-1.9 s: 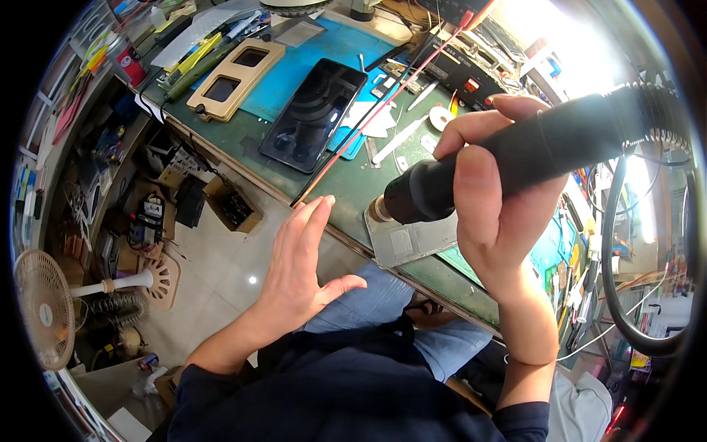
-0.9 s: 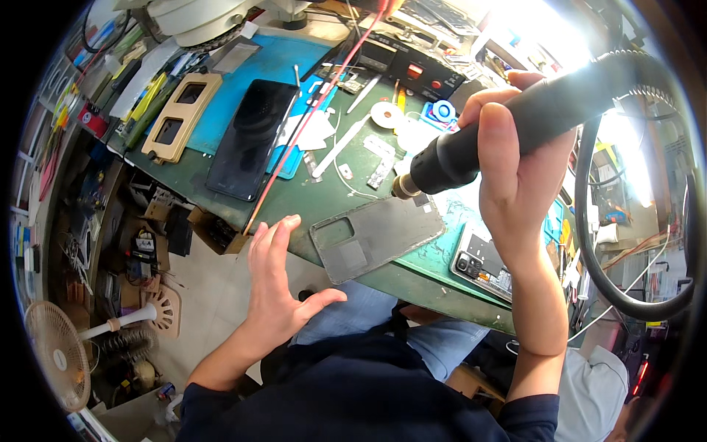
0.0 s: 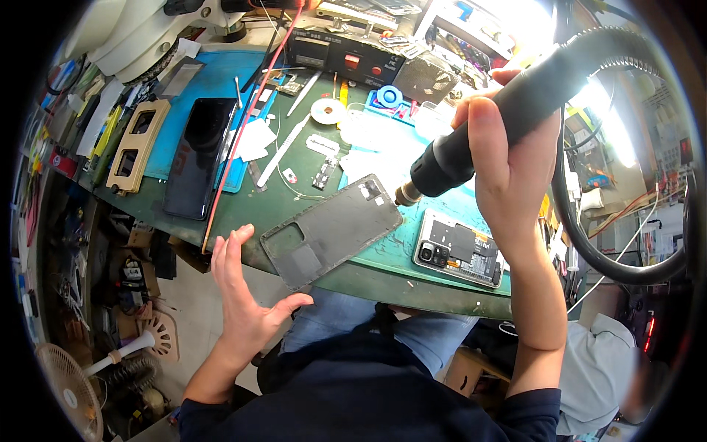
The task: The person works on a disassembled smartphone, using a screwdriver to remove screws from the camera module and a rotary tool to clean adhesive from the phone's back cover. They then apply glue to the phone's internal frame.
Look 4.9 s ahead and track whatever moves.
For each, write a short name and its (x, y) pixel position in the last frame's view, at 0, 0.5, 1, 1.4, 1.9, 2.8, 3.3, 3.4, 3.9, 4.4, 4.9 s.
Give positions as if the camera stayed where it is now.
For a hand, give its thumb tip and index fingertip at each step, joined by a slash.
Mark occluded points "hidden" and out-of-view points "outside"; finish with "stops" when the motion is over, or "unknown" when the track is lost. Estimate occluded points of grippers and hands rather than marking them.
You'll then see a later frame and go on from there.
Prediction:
black hot air gun handpiece: (497, 124) (484, 151) (336, 210) (552, 63) hidden hidden hidden hidden hidden hidden hidden
black phone back cover: (333, 231) (333, 231) (333, 231) (333, 231) (333, 231) (352, 262) (387, 351) (374, 341) (420, 345) (452, 350) (499, 307)
left hand: (310, 301)/(231, 229) (306, 307)/(226, 234) (291, 315)/(202, 251) (301, 310)/(223, 240) (303, 283)/(266, 217) (307, 308)/(265, 184) (342, 353)/(342, 255) (335, 315)/(337, 258) (400, 314)/(412, 301) (426, 309)/(434, 281) (443, 359)/(445, 350)
right hand: (479, 96)/(477, 92) (442, 130)/(472, 91) (262, 244)/(291, 142) unknown

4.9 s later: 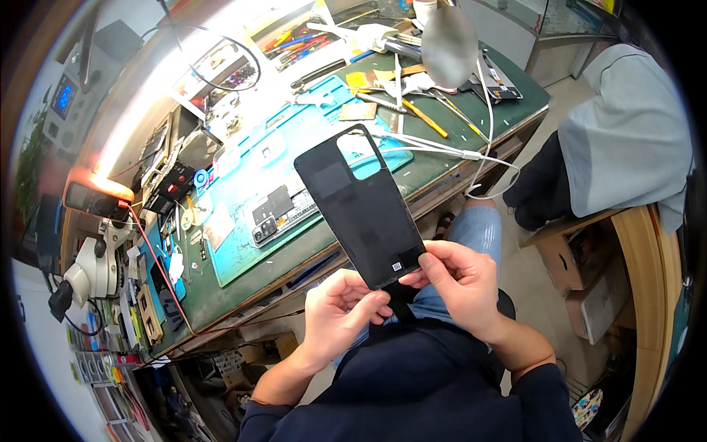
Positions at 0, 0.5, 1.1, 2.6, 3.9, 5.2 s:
black phone back cover: (360, 207) (380, 210) (436, 185) (404, 240) (372, 89) (372, 89)
left hand: (379, 293)/(377, 283) (369, 275)/(375, 273) (414, 276)/(412, 275) (339, 209)/(340, 205) (235, 285)/(199, 270) (300, 315)/(337, 296)
right hand: (422, 257)/(408, 246) (409, 267)/(405, 251) (436, 252)/(436, 239) (433, 280)/(431, 275) outside (354, 319)/(325, 301)

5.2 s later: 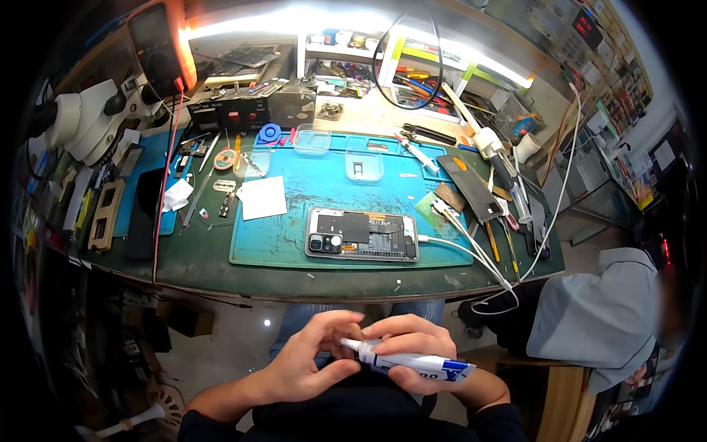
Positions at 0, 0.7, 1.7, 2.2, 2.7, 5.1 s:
white and blue glue tube: (420, 366) (437, 244) (364, 217) (362, 221) (362, 221) (360, 214)
small white glue cap with pin: (350, 345) (279, 247) (275, 232) stops
left hand: (344, 350)/(362, 340) (284, 253)/(285, 235) (268, 236)/(263, 220) (266, 237)/(265, 222) unknown
right hand: (383, 370)/(372, 347) (452, 222)/(417, 221) (338, 230)/(334, 223) (341, 235)/(331, 228) (342, 234)/(333, 229) (340, 219)/(333, 218)

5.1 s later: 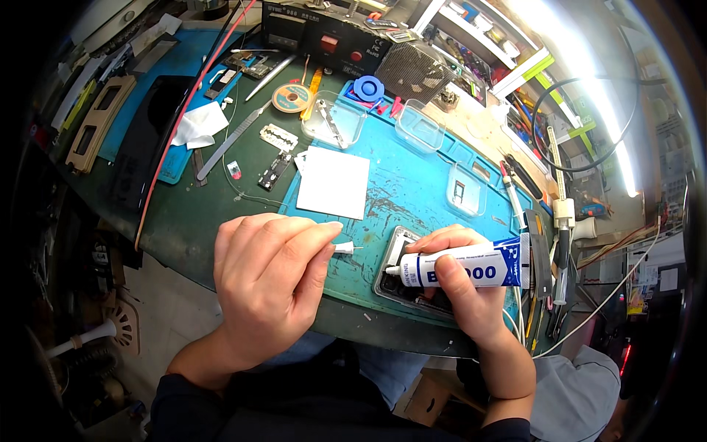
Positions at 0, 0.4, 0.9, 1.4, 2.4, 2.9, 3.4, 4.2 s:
white and blue glue tube: (460, 266) (460, 263) (462, 261) (464, 257) (469, 248) (469, 246) (472, 244) (470, 224)
right hand: (434, 262)/(420, 250) (435, 258)/(422, 246) (436, 254)/(424, 244) (440, 248)/(429, 237) (446, 236)/(435, 222) (448, 233)/(435, 217) (449, 230)/(439, 216) (446, 211)/(428, 210)

